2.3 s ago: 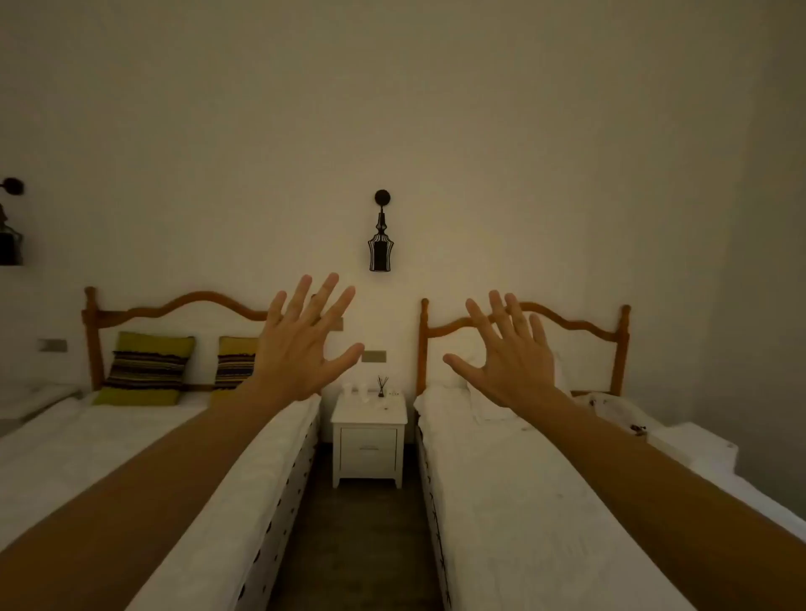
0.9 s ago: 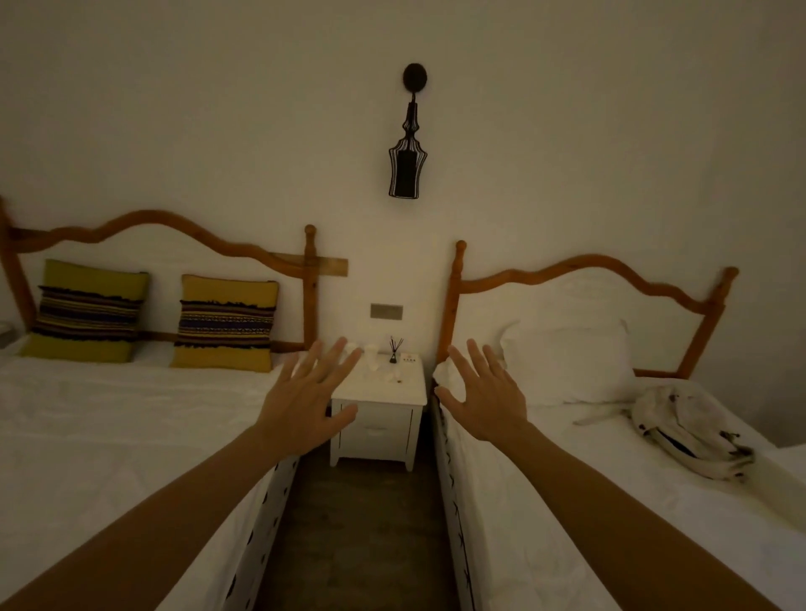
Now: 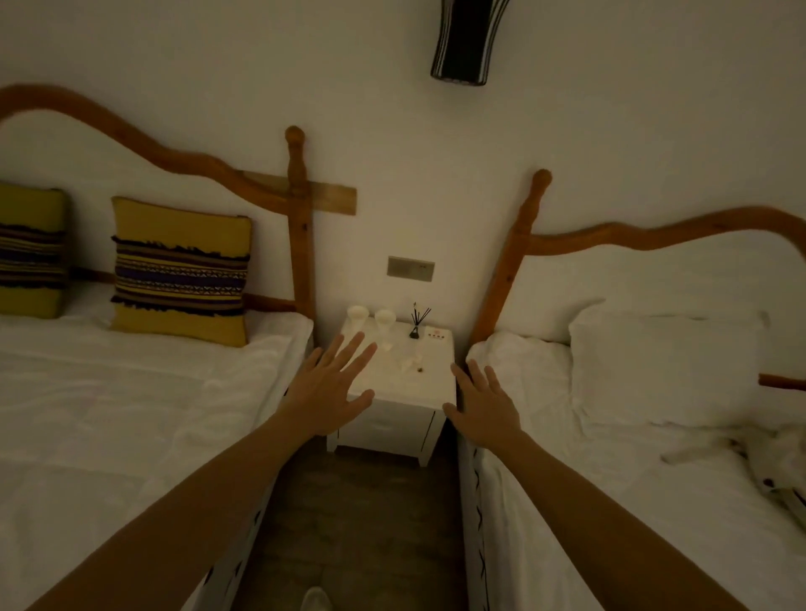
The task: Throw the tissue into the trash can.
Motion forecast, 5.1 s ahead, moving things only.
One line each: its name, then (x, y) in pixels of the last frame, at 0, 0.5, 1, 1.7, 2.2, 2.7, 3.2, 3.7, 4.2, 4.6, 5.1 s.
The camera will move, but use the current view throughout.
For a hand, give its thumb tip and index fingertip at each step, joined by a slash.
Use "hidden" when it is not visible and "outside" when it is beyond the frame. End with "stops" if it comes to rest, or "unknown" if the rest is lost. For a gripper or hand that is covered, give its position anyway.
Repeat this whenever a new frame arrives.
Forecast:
small crumpled white tissue: (385, 345) (385, 345) (385, 345) (391, 344) (385, 312) (333, 269) (186, 352) outside hidden hidden hidden
larger crumpled white tissue: (411, 363) (411, 363) (411, 363) (404, 361) (403, 318) (356, 269) (227, 314) outside hidden hidden hidden
left hand: (374, 389)/(371, 340) (356, 349)/(363, 321) (373, 340)/(371, 332) (383, 351)/(393, 346) (384, 317)/(381, 315) (327, 270)/(329, 269) (166, 343)/(179, 344) outside unknown
right hand: (443, 399)/(457, 360) (412, 372)/(419, 346) (414, 350)/(420, 340) (407, 362)/(404, 360) (405, 316)/(406, 320) (356, 269)/(356, 275) (224, 319)/(234, 319) outside unknown

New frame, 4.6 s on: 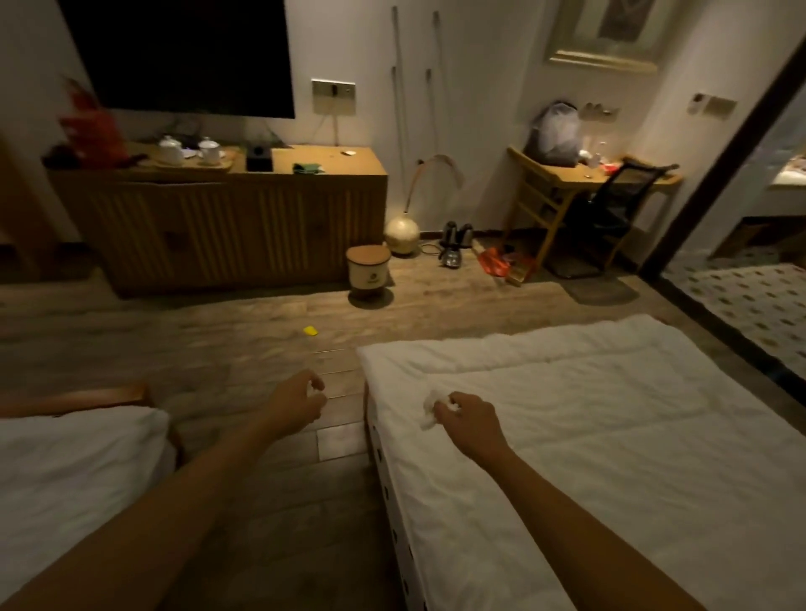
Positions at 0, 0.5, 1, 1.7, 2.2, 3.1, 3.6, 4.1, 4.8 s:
small crumpled white tissue: (312, 391) (261, 273) (272, 212) hidden hidden hidden (365, 226) (362, 244) hidden
larger crumpled white tissue: (436, 406) (350, 287) (339, 224) (367, 189) (373, 186) (387, 212) (385, 236) (375, 257) hidden
left hand: (322, 395)/(320, 391) (270, 285)/(267, 277) (279, 224)/(278, 220) (318, 185)/(318, 184) (336, 178)/(338, 178) (360, 201)/(364, 200) (365, 235)/(366, 233) (367, 247)/(364, 255) (358, 232)/(342, 223)
right hand: (439, 405)/(446, 423) (353, 284)/(358, 296) (339, 221)/(342, 230) (367, 187)/(368, 190) (374, 182)/(376, 187) (388, 208)/(390, 214) (385, 232)/(385, 239) (379, 251)/(376, 259) (384, 237)/(381, 245)

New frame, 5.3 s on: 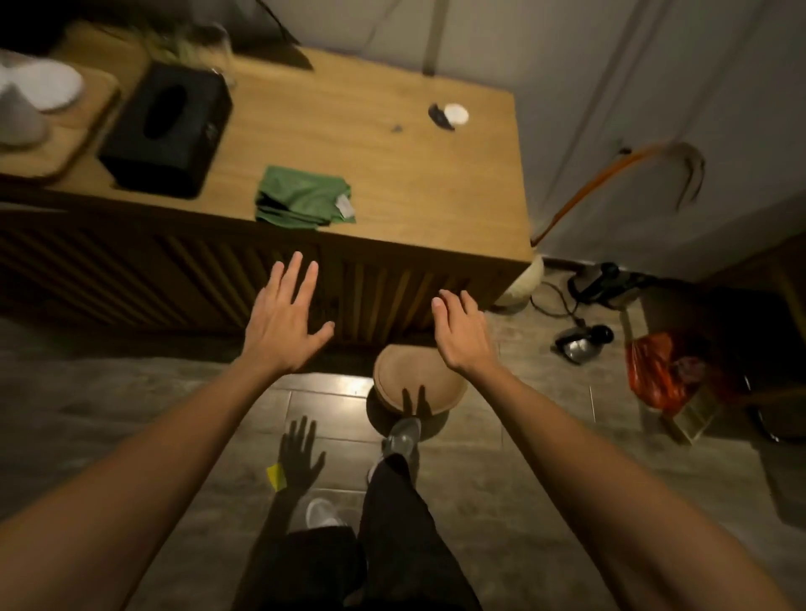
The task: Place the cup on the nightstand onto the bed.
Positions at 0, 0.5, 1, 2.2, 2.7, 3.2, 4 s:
left hand: (334, 320)/(308, 259) (121, 238)/(45, 146) outside unknown
right hand: (439, 298)/(444, 290) (332, 211)/(348, 185) outside unknown

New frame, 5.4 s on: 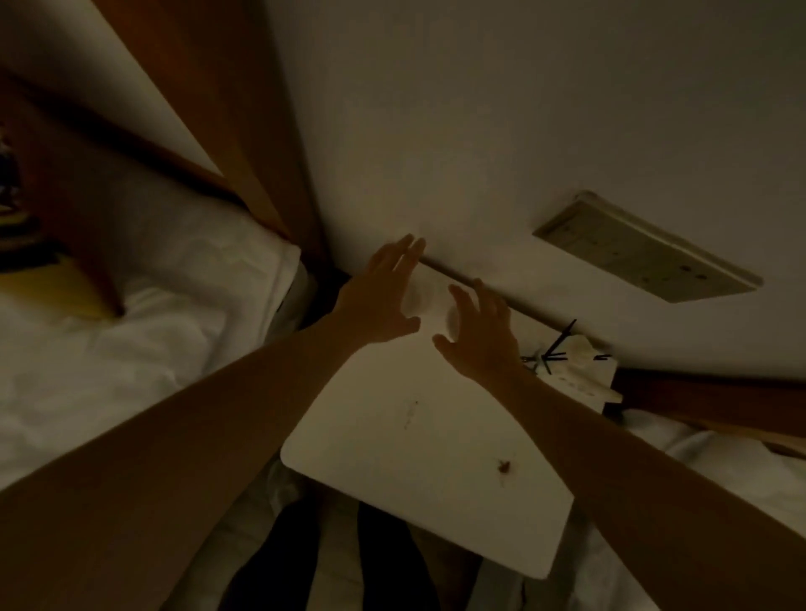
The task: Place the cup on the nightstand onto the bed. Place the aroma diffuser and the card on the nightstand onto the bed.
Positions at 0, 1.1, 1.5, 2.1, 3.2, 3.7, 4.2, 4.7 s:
white cup: hidden (106, 376) outside outside hidden hidden hidden hidden
white cup: (451, 317) (191, 334) outside outside hidden hidden hidden hidden
reed aroma diffuser with white rose: (547, 359) (547, 359) (547, 359) (547, 359) (547, 359) (547, 359) (547, 352) (513, 340)
small white printed card: (582, 388) (582, 388) (582, 388) (582, 388) (582, 388) (582, 388) (568, 380) (545, 369)
left hand: (420, 321)/(417, 239) (148, 407)/(89, 349) outside outside (388, 424)/(359, 299) (506, 425)/(514, 332) (543, 370)/(537, 336) (510, 351)/(498, 320)
right hand: (435, 335)/(455, 284) (198, 376)/(169, 324) outside outside (410, 419)/(459, 346) (557, 445)/(607, 410) (578, 403)/(590, 372) (575, 379)/(565, 359)

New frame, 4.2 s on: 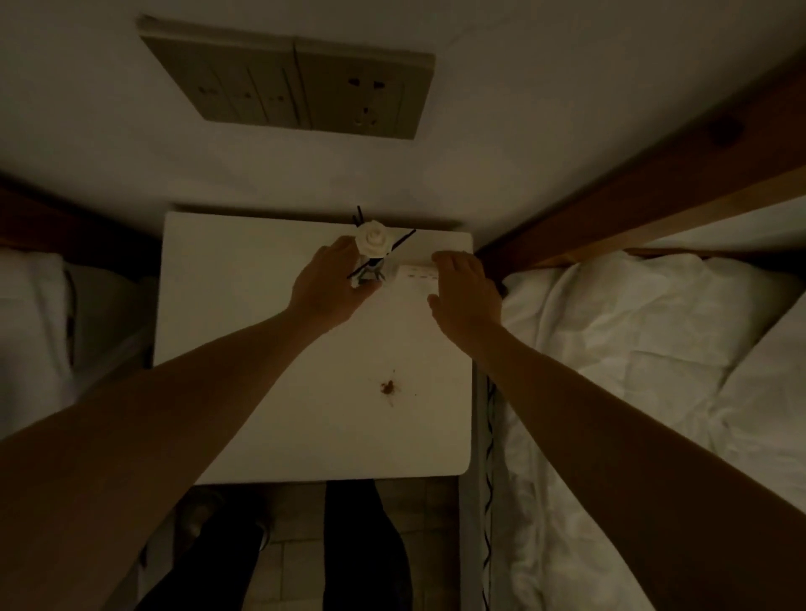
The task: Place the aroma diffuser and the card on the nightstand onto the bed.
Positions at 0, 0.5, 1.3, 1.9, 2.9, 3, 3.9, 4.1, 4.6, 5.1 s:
reed aroma diffuser with white rose: (370, 256) (297, 258) outside outside outside outside stops
small white printed card: (419, 275) (372, 275) outside outside outside outside hidden hidden hidden hidden
left hand: (377, 276)/(363, 242) (304, 272)/(287, 243) outside outside outside outside unknown
right hand: (436, 294)/(438, 257) (403, 271)/(389, 255) outside outside outside outside unknown

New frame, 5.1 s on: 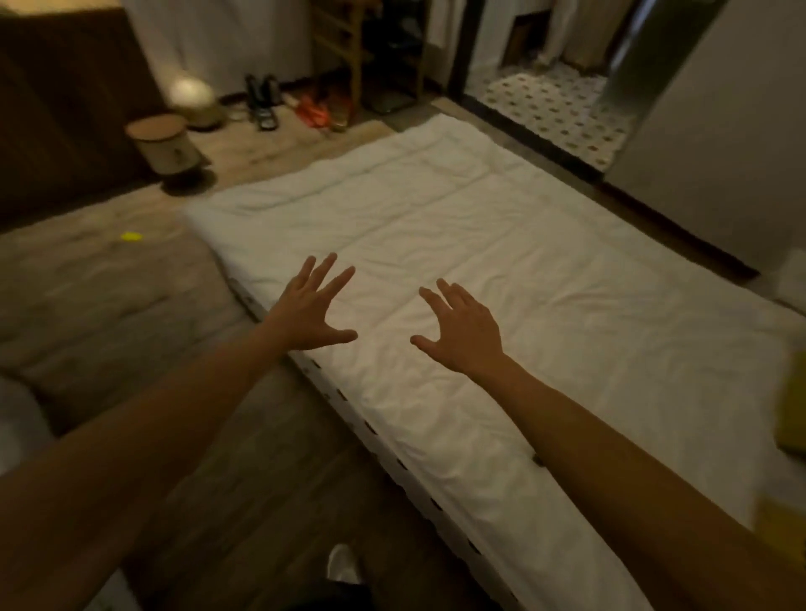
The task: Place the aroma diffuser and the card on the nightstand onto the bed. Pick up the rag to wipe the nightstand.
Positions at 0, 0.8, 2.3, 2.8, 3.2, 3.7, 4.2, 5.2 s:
green rag: hidden outside outside outside outside (3, 25) (5, 21) outside
left hand: (357, 334)/(349, 264) (107, 178)/(58, 132) outside outside outside outside outside outside
right hand: (410, 339)/(424, 287) (185, 176)/(186, 142) (24, 15)/(18, 4) (19, 1)/outside outside outside outside outside

